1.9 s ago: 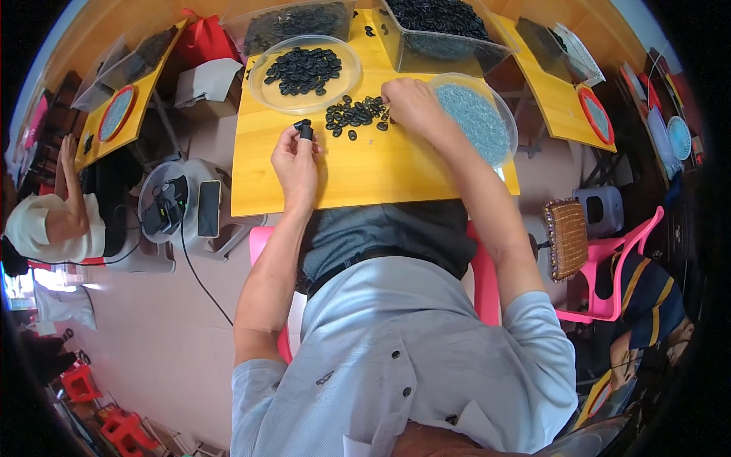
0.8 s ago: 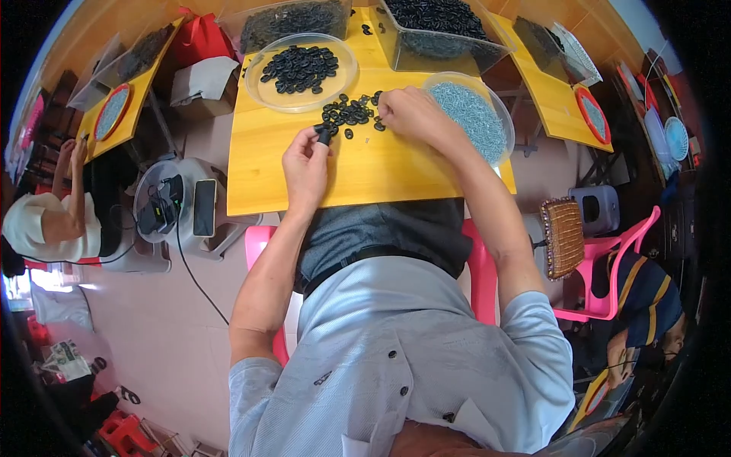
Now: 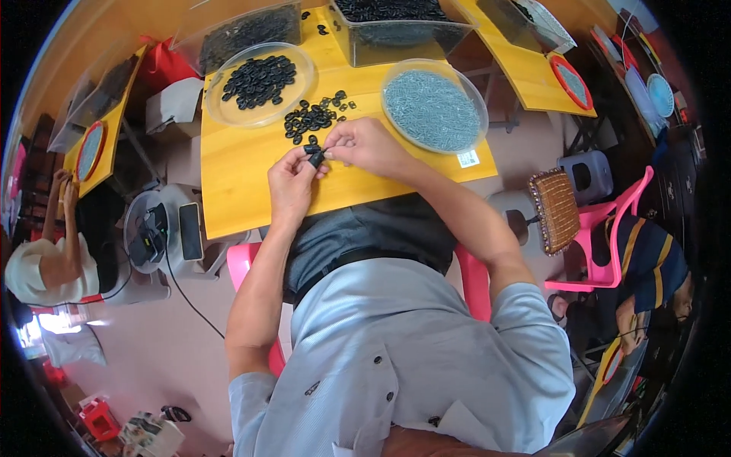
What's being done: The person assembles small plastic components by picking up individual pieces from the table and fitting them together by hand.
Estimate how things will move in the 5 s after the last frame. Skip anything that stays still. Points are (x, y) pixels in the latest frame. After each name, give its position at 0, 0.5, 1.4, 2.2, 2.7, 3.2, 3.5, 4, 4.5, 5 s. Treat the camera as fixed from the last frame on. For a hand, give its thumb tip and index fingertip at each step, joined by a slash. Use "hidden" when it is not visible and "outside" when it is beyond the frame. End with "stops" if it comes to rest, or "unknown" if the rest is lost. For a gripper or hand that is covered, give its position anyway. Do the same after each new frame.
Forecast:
small black plastic piece: (322, 152) (314, 150) (313, 151) (315, 150) (306, 146) (306, 143) (303, 148) (306, 147) (308, 147) (320, 145)
tiny metal spring: hidden hidden hidden hidden hidden hidden hidden hidden (414, 96) (325, 142)
left hand: (314, 158)/(321, 151) (310, 154)/(311, 147) (311, 157)/(312, 148) (314, 157)/(316, 147) (304, 156)/(305, 145) (305, 151)/(305, 140) (304, 154)/(304, 144) (304, 154)/(305, 144) (307, 154)/(308, 146) (315, 153)/(318, 144)
right hand: (331, 153)/(330, 148) (330, 155)/(326, 147) (440, 114)/(443, 110) (428, 101)/(430, 101) (389, 107)/(390, 105) (378, 114)/(379, 111) (460, 99)/(459, 93) (450, 100)/(451, 100) (418, 93)/(417, 93) (329, 140)/(328, 136)

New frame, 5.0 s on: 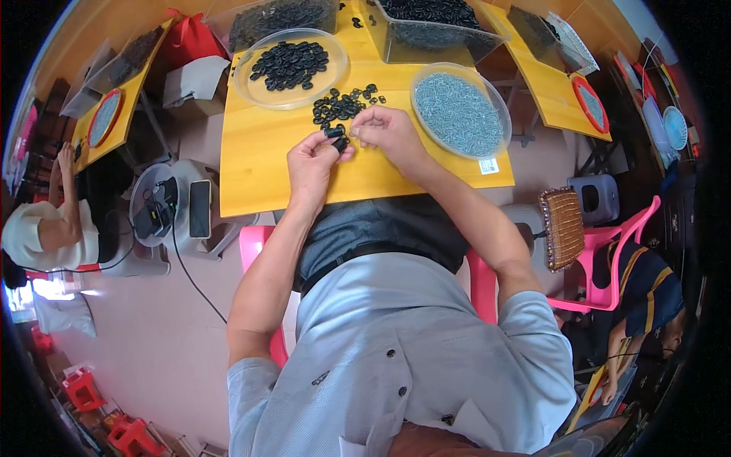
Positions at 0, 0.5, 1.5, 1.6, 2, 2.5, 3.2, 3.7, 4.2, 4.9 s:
small black plastic piece: (344, 136) (342, 137) (343, 140) (343, 141) (340, 137) (314, 130) (329, 133) (332, 135) (334, 136) (338, 138)
left hand: (339, 144)/(342, 135) (336, 143)/(338, 135) (341, 144)/(342, 137) (341, 145)/(342, 139) (337, 144)/(339, 136) (314, 137)/(311, 128) (326, 140)/(328, 131) (329, 139)/(329, 132) (331, 141)/(333, 133) (334, 142)/(335, 134)

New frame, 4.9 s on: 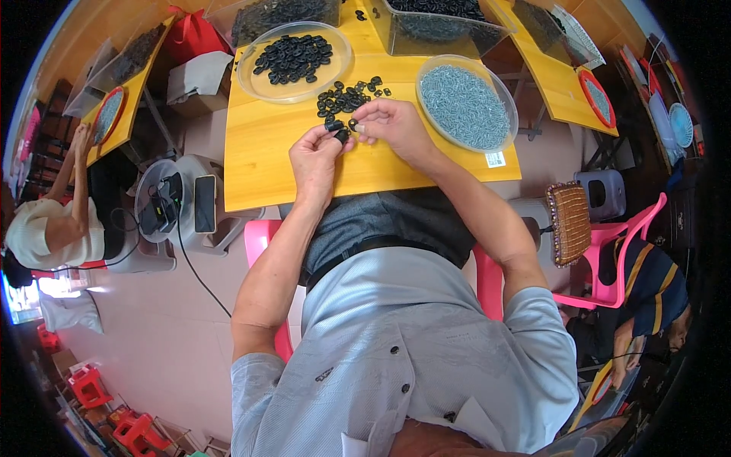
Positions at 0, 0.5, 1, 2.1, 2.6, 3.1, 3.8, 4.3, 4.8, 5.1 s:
small black plastic piece: (344, 129) (346, 129) (345, 130) (358, 143) (359, 147) hidden hidden hidden hidden hidden
black oval plastic shell: (353, 123) (351, 124) (350, 126) (359, 141) (361, 146) hidden hidden hidden hidden hidden
small black plastic piece: hidden hidden hidden hidden hidden hidden hidden hidden (370, 104) (360, 127)
left hand: (340, 134)/(341, 126) (342, 133)/(344, 126) (342, 135)/(342, 128) (354, 152)/(350, 140) (355, 158)/(350, 150) (358, 148)/(346, 129) (322, 126)/(323, 120) (325, 128)/(328, 123) (335, 132)/(336, 126) (350, 138)/(353, 130)
right hand: (360, 126)/(355, 119) (359, 126)/(355, 121) (359, 128)/(353, 122) (362, 137)/(365, 133) (365, 144)/(367, 140) (362, 130)/(365, 127) (389, 97)/(387, 97) (387, 91)/(383, 93) (382, 105)/(382, 103) (367, 131)/(368, 129)

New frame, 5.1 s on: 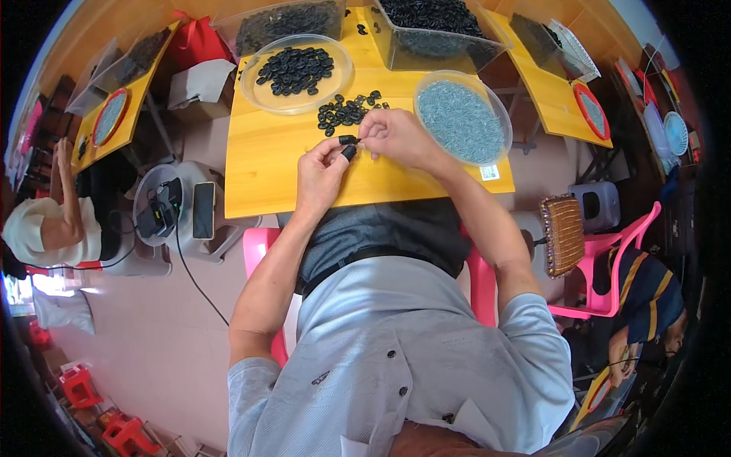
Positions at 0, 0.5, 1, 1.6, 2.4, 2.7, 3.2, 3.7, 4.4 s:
small black plastic piece: (359, 141) (356, 142) (358, 147) (355, 147) (339, 143) (336, 141) (332, 137) stops
left hand: (349, 150)/(352, 143) (349, 148)/(353, 146) (352, 152)/(354, 148) (348, 154)/(350, 145) (334, 149)/(336, 141) (358, 145)/(360, 139) (349, 138)/(353, 135) (323, 142)/(326, 132) (328, 142)/(332, 132)
right hand: (365, 144)/(367, 142) (362, 141)/(359, 138) (363, 139)/(363, 134) (361, 148)/(360, 141) (358, 158)/(353, 155) (390, 134)/(386, 130) (384, 131)/(382, 127) (383, 124)/(380, 122) (372, 132)/(374, 132)

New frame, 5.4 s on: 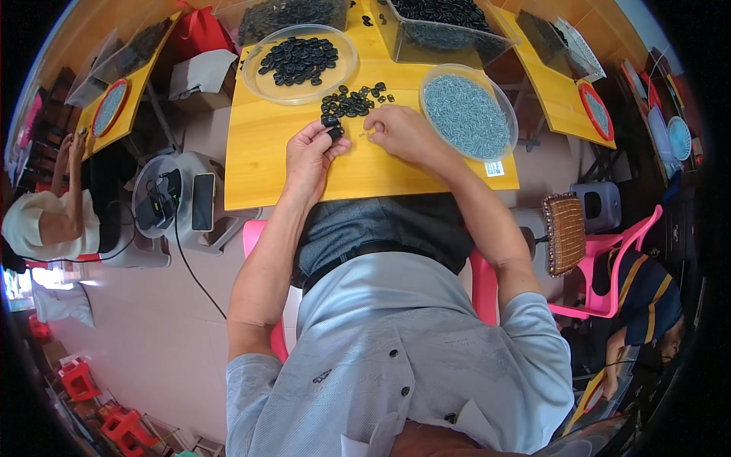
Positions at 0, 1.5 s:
small black plastic piece: (338, 127) (353, 135)
left hand: (334, 132)/(337, 123) (348, 141)/(352, 134)
right hand: (379, 131)/(377, 128) (362, 133)/(362, 132)

